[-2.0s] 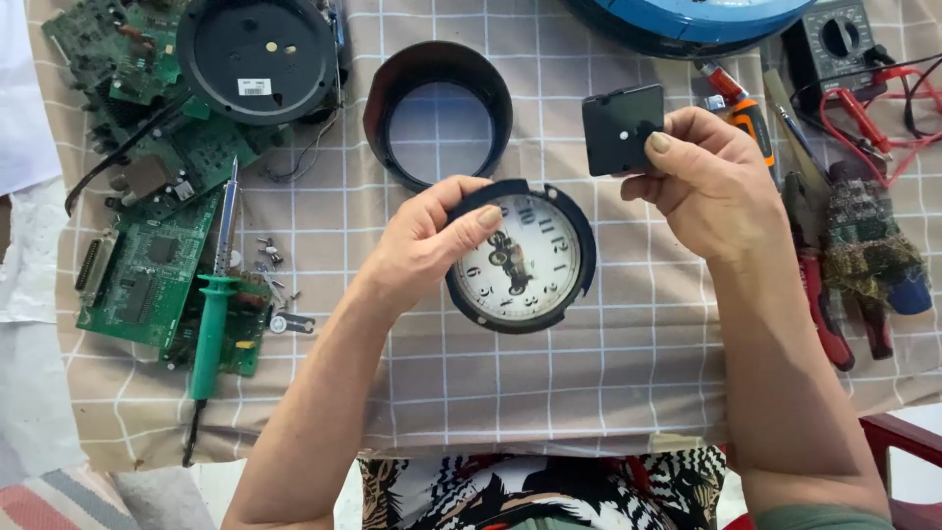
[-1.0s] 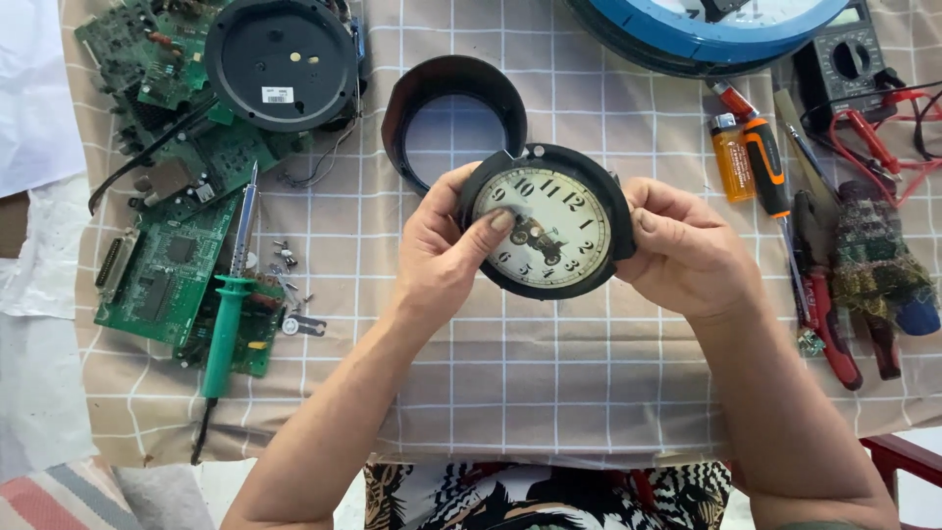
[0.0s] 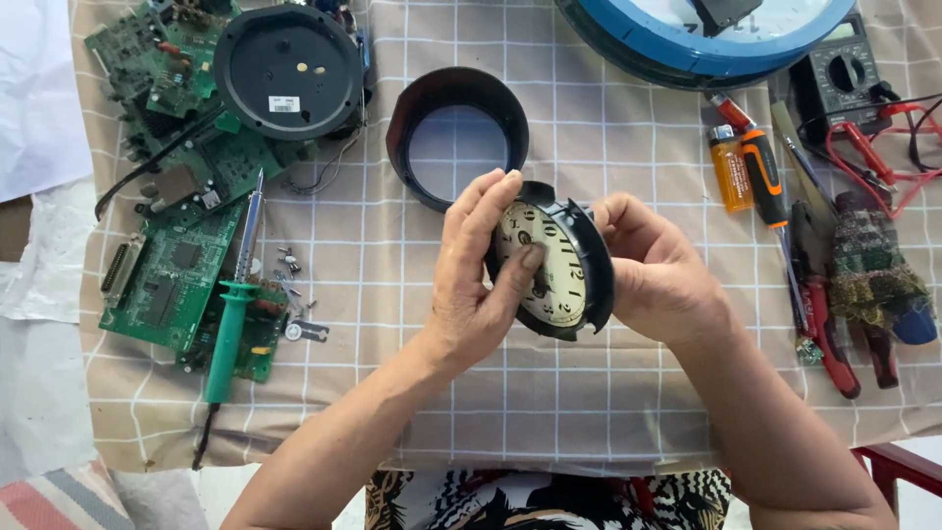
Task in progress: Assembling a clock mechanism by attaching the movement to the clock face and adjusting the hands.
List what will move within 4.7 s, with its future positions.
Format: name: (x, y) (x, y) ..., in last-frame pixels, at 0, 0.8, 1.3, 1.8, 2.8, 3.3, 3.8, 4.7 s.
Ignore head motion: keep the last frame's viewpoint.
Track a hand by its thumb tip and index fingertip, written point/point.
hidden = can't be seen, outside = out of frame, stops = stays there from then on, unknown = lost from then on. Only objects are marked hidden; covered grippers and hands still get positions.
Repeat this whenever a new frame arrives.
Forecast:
round clock face with vintage car picture: (546, 261) (506, 259) (509, 261) (509, 260) (516, 266) (514, 265) (514, 261) (524, 270)
black square clock movement: hidden (560, 249) (545, 250) (534, 263) (542, 266) (538, 267) (543, 263) (552, 260)
left hand: (536, 248)/(513, 179) (481, 262)/(518, 192) (478, 247)/(520, 239) (474, 257)/(526, 200) (467, 234)/(551, 242) (451, 233)/(541, 207) (454, 208)/(542, 225) (462, 220)/(568, 221)
right hand: (593, 270)/(586, 232) (567, 302)/(578, 191) (535, 306)/(570, 216) (518, 319)/(557, 231) (525, 312)/(568, 233) (523, 304)/(558, 225) (550, 293)/(560, 221) (575, 276)/(540, 267)

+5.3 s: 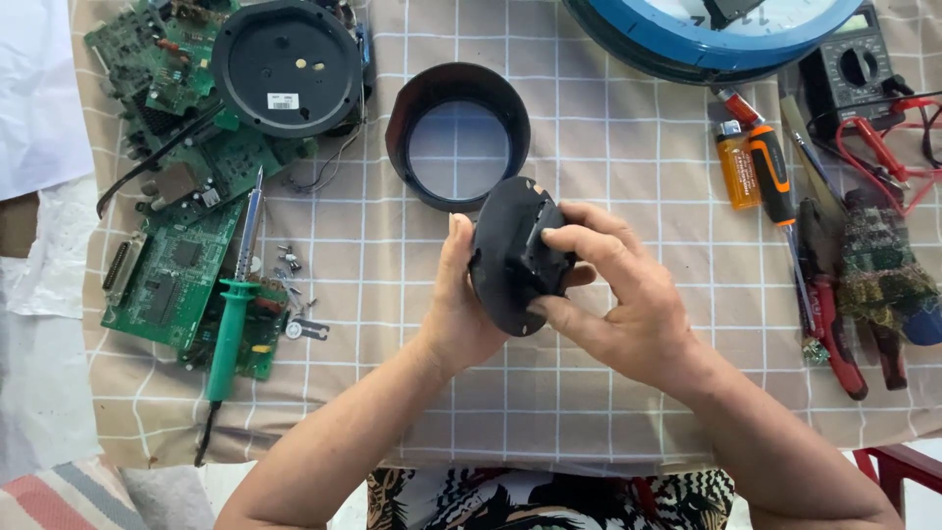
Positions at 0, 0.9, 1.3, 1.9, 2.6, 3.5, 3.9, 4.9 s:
round clock face with vintage car picture: (515, 256) (521, 266) (522, 266) (522, 271) (518, 259) (519, 260) (516, 260) (586, 209)
black square clock movement: (542, 253) (541, 273) (547, 274) (538, 283) (543, 261) (540, 259) (533, 261) hidden
left hand: (456, 216)/(547, 196) (459, 219)/(570, 222) (461, 210)/(574, 236) (468, 203)/(577, 242) (457, 212)/(559, 196) (478, 253)/(533, 203) (467, 245)/(523, 189) (504, 244)/(525, 196)
right hand: (540, 301)/(553, 238) (569, 292)/(549, 252) (566, 299)/(550, 271) (561, 302)/(549, 284) (551, 304)/(555, 259) (534, 310)/(564, 236) (529, 314)/(558, 236) (623, 256)/(613, 216)

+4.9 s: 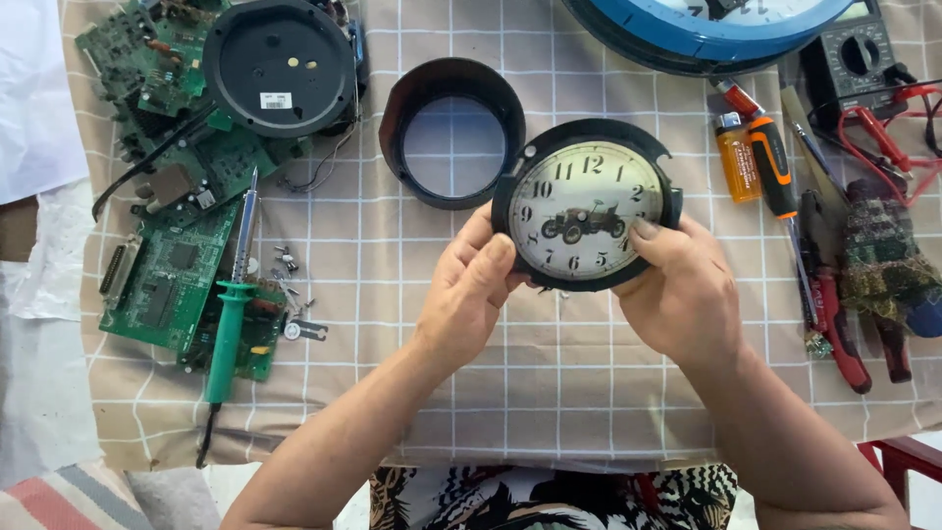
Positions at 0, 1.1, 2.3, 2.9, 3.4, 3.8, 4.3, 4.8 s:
round clock face with vintage car picture: (584, 208) (563, 224) (547, 229) (541, 234) (548, 238) (545, 241) (545, 242) (484, 197)
left hand: (501, 244)/(522, 195) (505, 237)/(531, 216) (499, 229)/(526, 232) (515, 213)/(522, 217) (506, 229)/(519, 238) (512, 214)/(533, 230) (508, 223)/(526, 254) (419, 190)/(462, 204)
right hand: (623, 254)/(612, 214) (586, 229)/(571, 211) (569, 224)/(567, 229) (562, 238)/(566, 236) (567, 233)/(564, 233) (565, 243)/(555, 227) (565, 237)/(555, 231) (586, 240)/(571, 236)

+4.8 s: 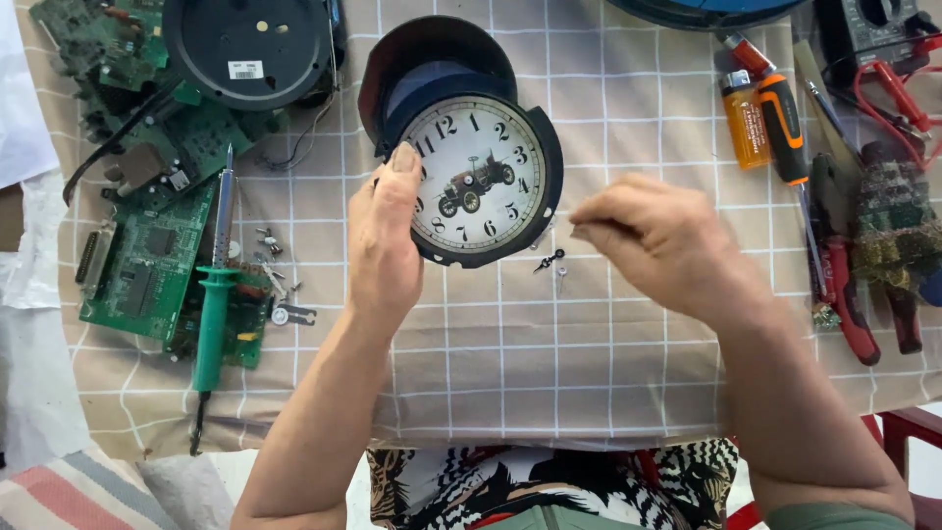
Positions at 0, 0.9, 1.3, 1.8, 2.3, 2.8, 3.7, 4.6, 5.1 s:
round clock face with vintage car picture: (474, 177) (494, 188) (494, 187) (494, 183) (496, 178) (499, 182) (499, 185) (501, 187) (530, 215)
short black hour hand: (549, 261) (549, 261) (549, 261) (549, 261) hidden hidden hidden hidden (604, 196)
long thin black minute hand: hidden hidden (587, 184) (573, 226) hidden hidden hidden hidden hidden
left hand: (403, 170)/(451, 184) (423, 175)/(464, 185) (432, 177)/(472, 182) (423, 172)/(470, 182) (439, 159)/(461, 196) (445, 160)/(477, 187) (433, 174)/(475, 183) (444, 167)/(486, 183) (496, 187)/(518, 206)
right hand: (585, 220)/(568, 216) (547, 210)/(530, 218) (602, 184)/(589, 179) (586, 227)/(577, 219) (541, 264)/(554, 242) (544, 251)/(553, 242) (560, 256)/(564, 248) (564, 255)/(544, 244) (617, 198)/(618, 187)

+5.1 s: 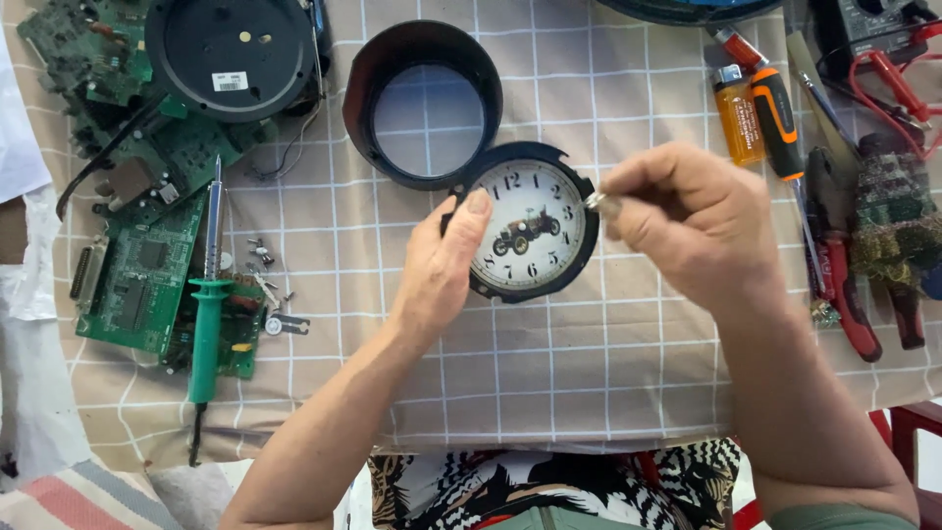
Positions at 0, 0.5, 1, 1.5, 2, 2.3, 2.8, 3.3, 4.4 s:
round clock face with vintage car picture: (520, 222) (531, 229) (535, 231) (537, 230) (533, 230) (533, 230) (533, 230) (533, 233) (538, 239)
short black hour hand: (593, 203) (566, 220) (551, 225) (549, 226) (545, 229) (545, 230) (542, 231) (544, 233) (550, 229)
left hand: (482, 196)/(509, 212) (501, 208)/(485, 252) (514, 219)/(515, 247) (535, 247)/(531, 221) (527, 248)/(521, 236) (531, 250)/(523, 233) (528, 248)/(525, 229) (527, 254)/(526, 228) (529, 259)/(528, 223)
right hand: (607, 204)/(608, 193) (578, 217)/(585, 205) (562, 225)/(560, 215) (565, 222)/(561, 214) (557, 218)/(557, 222) (556, 223)/(556, 224) (555, 220)/(555, 227) (557, 229)/(556, 222) (563, 240)/(567, 177)

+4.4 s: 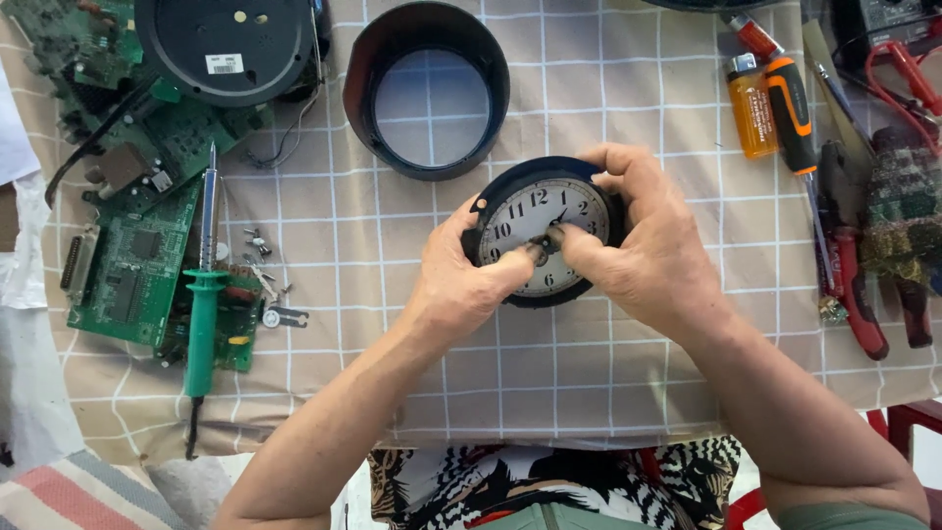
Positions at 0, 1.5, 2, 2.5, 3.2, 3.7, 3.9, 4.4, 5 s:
round clock face with vintage car picture: (543, 233) (542, 233) (539, 228) (538, 228) (539, 233) (445, 170) (461, 179) (480, 180) (495, 189)
short black hour hand: (556, 222) (552, 221) (547, 217) (545, 215) (549, 222) (441, 149) (457, 157) (478, 164) (496, 176)
long thin black minute hand: hidden hidden hidden hidden hidden (569, 220) (559, 217) (574, 202) (593, 181)
left hand: (534, 253)/(532, 216) (534, 253)/(538, 218) (529, 236)/(530, 214) (527, 236)/(528, 215) (530, 243)/(529, 220) (397, 171)/(400, 153) (419, 166)/(429, 143) (438, 170)/(439, 149) (452, 181)/(418, 174)
right hand: (569, 234)/(574, 168) (568, 238)/(570, 184) (568, 221)/(567, 188) (558, 231)/(564, 187) (562, 239)/(564, 190) (585, 204)/(584, 185) (563, 221)/(557, 207) (566, 218)/(587, 229) (604, 198)/(595, 188)

